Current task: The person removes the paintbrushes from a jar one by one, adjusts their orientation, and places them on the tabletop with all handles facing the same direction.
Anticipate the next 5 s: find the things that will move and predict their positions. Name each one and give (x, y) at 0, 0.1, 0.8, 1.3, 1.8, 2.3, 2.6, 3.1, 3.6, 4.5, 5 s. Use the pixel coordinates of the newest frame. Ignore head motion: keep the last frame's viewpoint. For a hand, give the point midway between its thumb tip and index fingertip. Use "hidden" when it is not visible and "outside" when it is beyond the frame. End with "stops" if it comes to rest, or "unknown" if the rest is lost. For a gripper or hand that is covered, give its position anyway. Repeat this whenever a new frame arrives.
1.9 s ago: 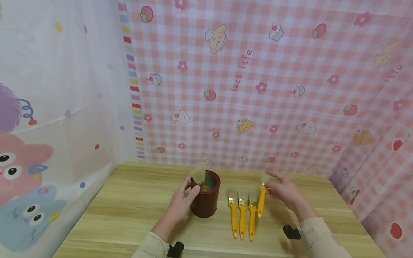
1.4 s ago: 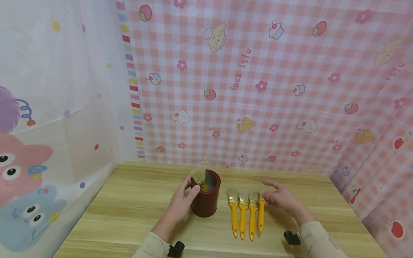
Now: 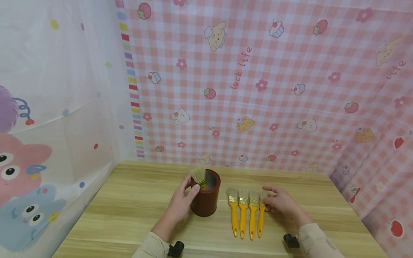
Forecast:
wide yellow-handled paintbrush: (204, 186) (204, 186) (204, 186) (204, 186) (204, 186) (204, 186) (204, 186) (201, 181) (201, 179) (270, 185) (272, 215)
right hand: (259, 190) (258, 191) (259, 194) (259, 195) (259, 193) (259, 180) (233, 161) (200, 170) (197, 170) (275, 169) (272, 195)

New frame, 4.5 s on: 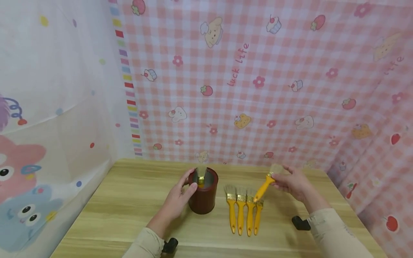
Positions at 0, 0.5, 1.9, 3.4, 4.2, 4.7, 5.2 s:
wide yellow-handled paintbrush: (268, 182) (269, 211) stops
right hand: (273, 167) (269, 192) stops

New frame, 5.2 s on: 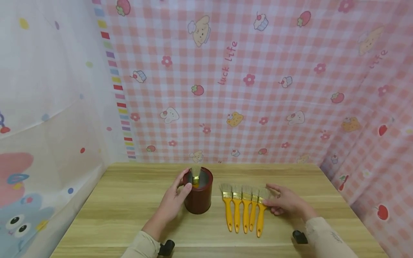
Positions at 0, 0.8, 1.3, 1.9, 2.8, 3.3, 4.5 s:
slim yellow-handled paintbrush: (196, 180) (196, 180) (196, 180) (196, 180) (193, 177) (196, 176) (257, 186)
right hand: (261, 190) (258, 173) (234, 168) (204, 164) (191, 168) (196, 159) (256, 166)

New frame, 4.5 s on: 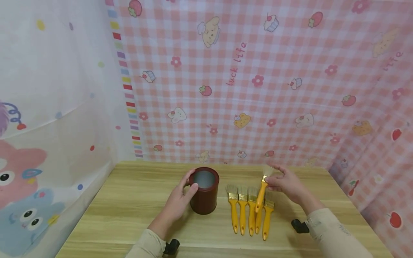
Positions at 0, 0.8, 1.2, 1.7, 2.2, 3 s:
slim yellow-handled paintbrush: (263, 188) (282, 207) (281, 213) (279, 214) stops
right hand: (263, 168) (279, 188) (277, 193) (276, 194) (275, 196) (274, 198)

